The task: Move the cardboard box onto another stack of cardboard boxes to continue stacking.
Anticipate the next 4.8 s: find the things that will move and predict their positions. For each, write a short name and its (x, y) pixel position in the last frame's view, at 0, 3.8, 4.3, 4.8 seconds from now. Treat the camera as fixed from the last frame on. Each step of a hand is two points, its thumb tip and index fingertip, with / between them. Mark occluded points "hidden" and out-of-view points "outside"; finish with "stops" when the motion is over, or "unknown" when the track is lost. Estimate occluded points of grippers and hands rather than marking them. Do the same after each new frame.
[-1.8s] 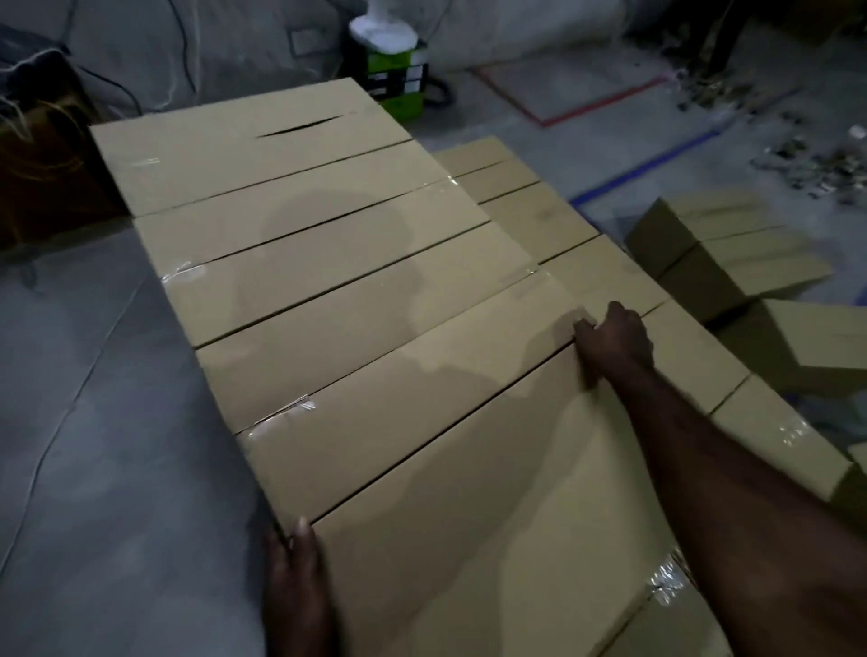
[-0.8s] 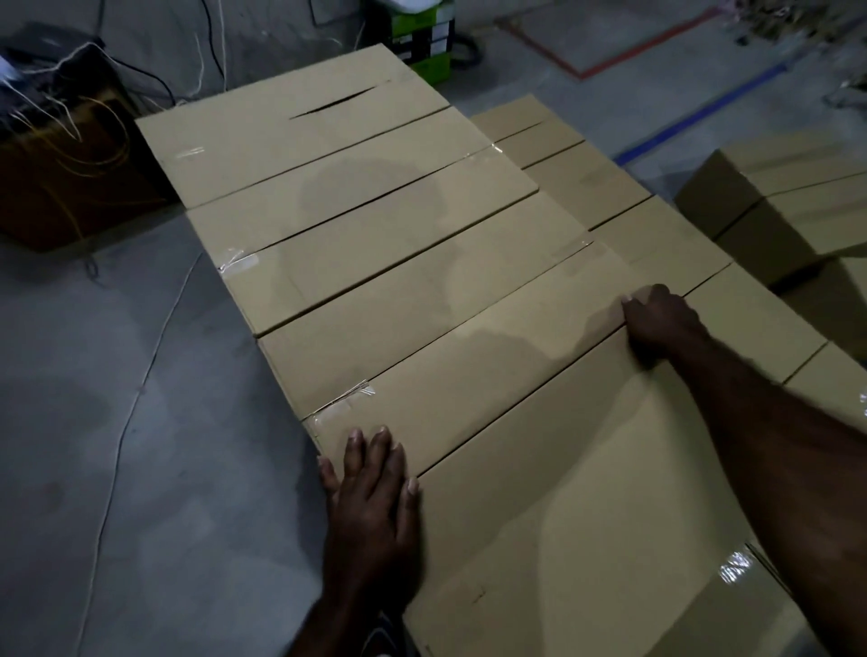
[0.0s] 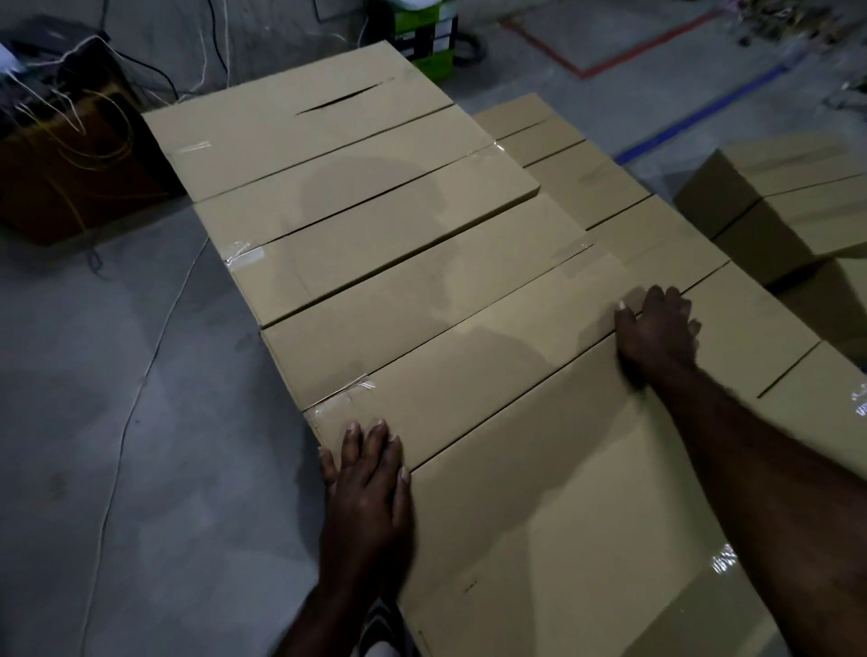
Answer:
taped brown cardboard box: (454, 325) (411, 393) (409, 395) (431, 345)
right hand: (622, 307)/(655, 298) (354, 486)/(364, 469) (342, 479)/(350, 479) (330, 472)/(348, 438)

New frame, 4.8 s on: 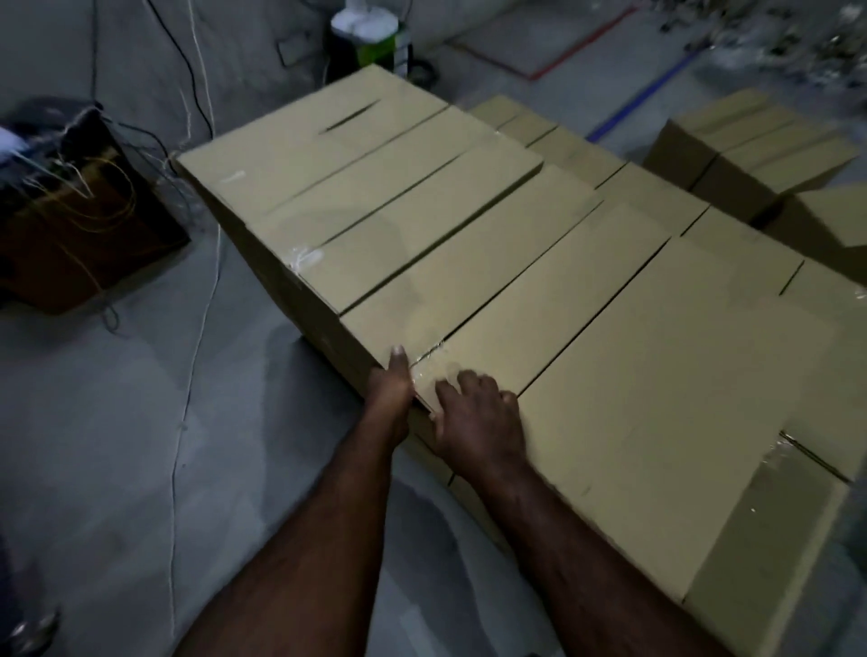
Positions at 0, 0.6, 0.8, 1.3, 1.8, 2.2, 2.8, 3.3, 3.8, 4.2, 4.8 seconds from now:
taped brown cardboard box: (508, 284) (529, 254) (521, 260) (530, 273) (535, 266) (532, 264) (512, 275) stops
left hand: (400, 338)/(406, 367) (488, 223)/(466, 211) (540, 169)/(525, 159) (552, 172)/(549, 167) (551, 172)/(547, 170) (545, 170)/(550, 167) (524, 274)/(553, 250) (773, 273)/(782, 229) unknown
right hand: (436, 417)/(442, 389) (514, 264)/(523, 268) (558, 218)/(570, 220) (550, 191)/(588, 173) (543, 197)/(577, 184) (544, 193)/(574, 179) (535, 268)/(564, 261) (803, 270)/(854, 318) unknown

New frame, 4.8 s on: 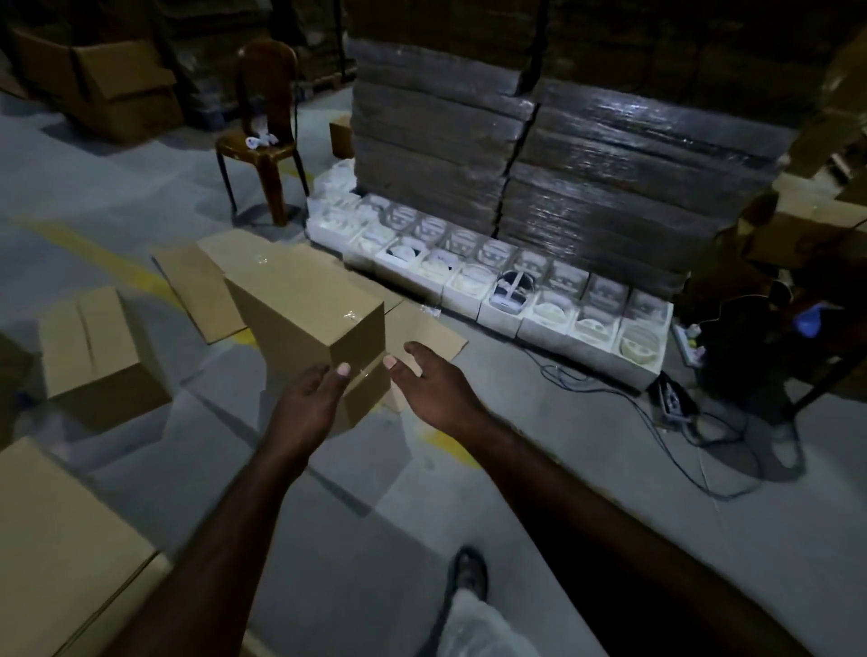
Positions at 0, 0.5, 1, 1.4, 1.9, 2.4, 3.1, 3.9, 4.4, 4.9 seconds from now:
taped brown cardboard box: (309, 309) (309, 309) (309, 309) (309, 309) (305, 303) (265, 271) (209, 396) (150, 624) outside outside
left hand: (345, 361)/(341, 361) (353, 250)/(340, 279) (308, 257)/(290, 271) (287, 277)/(272, 294) (284, 271)/(276, 296) (250, 244)/(255, 259) (266, 398)/(286, 396) (177, 574)/(227, 615) outside outside
right hand: (385, 356)/(404, 343) (398, 255)/(406, 261) (351, 242)/(360, 242) (326, 260)/(336, 262) (311, 260)/(323, 264) (250, 209)/(255, 221) (130, 343)/(87, 349) outside outside outside

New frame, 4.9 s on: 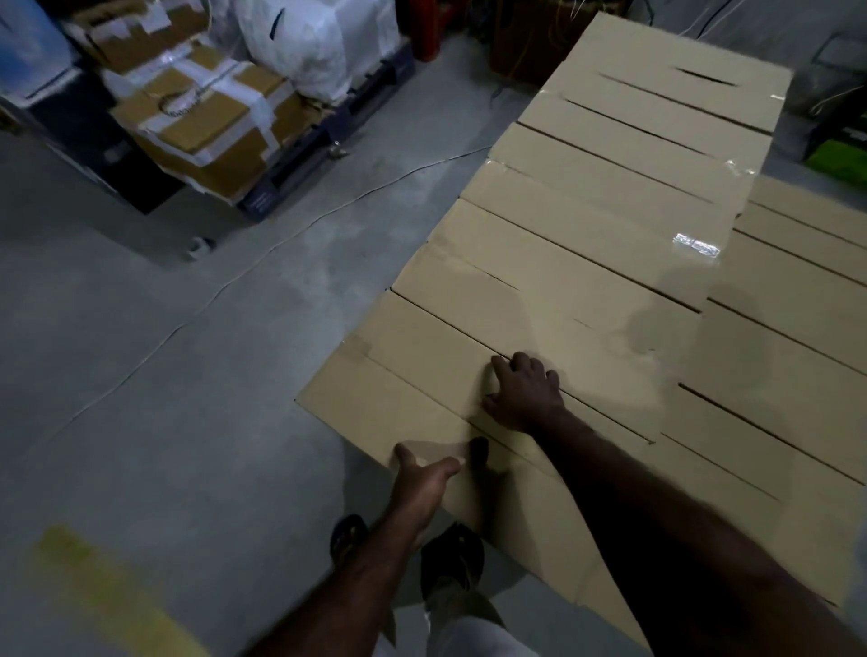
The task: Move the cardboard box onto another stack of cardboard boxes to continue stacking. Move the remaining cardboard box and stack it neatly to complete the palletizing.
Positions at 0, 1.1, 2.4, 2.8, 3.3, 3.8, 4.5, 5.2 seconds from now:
taped brown cardboard box: (490, 440) (457, 422) (463, 420) (468, 426) (641, 517) stops
left hand: (466, 455)/(398, 443) (404, 292)/(382, 286) (408, 299)/(404, 297) (443, 357)/(433, 294) (453, 362)/(458, 315) (619, 437)/(635, 388) outside outside
right hand: (482, 399)/(497, 363) (606, 425)/(650, 444) (618, 432)/(645, 431) (597, 426)/(627, 400) (528, 410)/(577, 380) (650, 458)/(708, 461) outside outside

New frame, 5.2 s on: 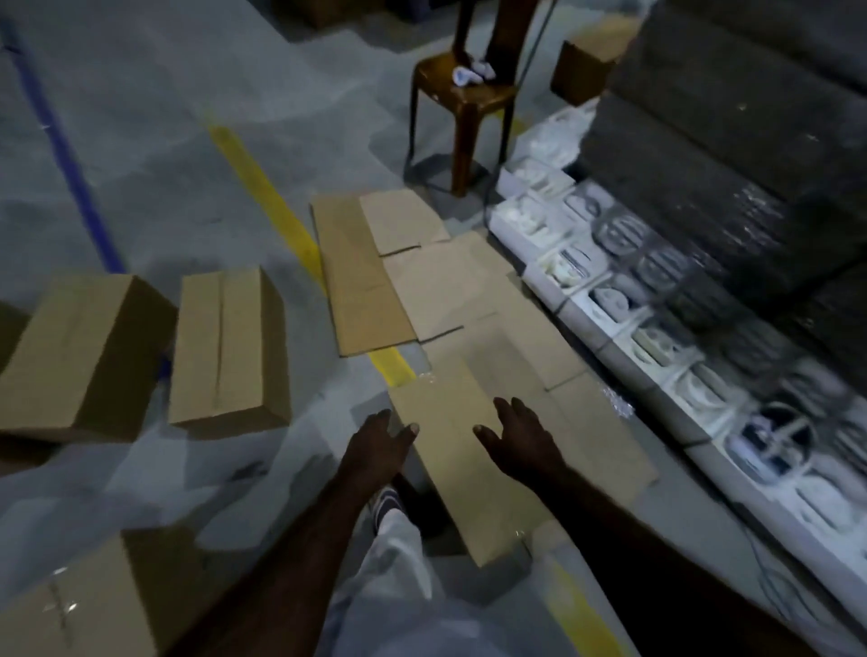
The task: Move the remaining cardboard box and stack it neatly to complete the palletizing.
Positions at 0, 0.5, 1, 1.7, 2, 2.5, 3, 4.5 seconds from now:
taped brown cardboard box: (467, 458) (467, 458) (467, 444) (336, 356) (121, 376) outside outside outside
left hand: (416, 421)/(384, 407) (428, 406)/(407, 418) (447, 437)/(412, 450) (315, 361)/(238, 340) (85, 371)/outside outside outside outside
right hand: (478, 426)/(498, 401) (484, 396)/(502, 389) (473, 430)/(494, 419) (337, 335)/(354, 275) (102, 335)/(134, 265) outside outside outside

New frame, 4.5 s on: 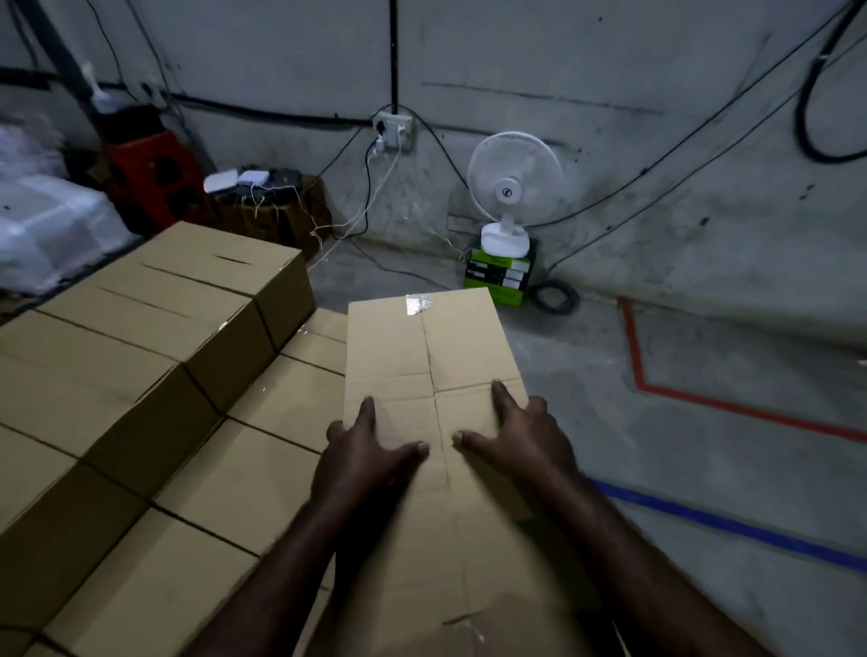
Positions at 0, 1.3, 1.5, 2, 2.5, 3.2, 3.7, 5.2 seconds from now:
taped brown cardboard box: (444, 467) (407, 250) (386, 262) (361, 289) (356, 290) (349, 284) (337, 288) (335, 288)
left hand: (430, 442)/(368, 393) (396, 243)/(352, 255) (382, 263)/(341, 276) (362, 293)/(326, 306) (358, 295)/(323, 307) (311, 285)/(289, 299) (276, 289)/(282, 297) (275, 295)/(252, 295)
right hand: (454, 431)/(497, 378) (402, 238)/(389, 221) (388, 253)/(373, 239) (369, 280)/(358, 267) (366, 278)/(353, 266) (338, 264)/(331, 251) (290, 249)/(296, 260) (291, 255)/(286, 246)

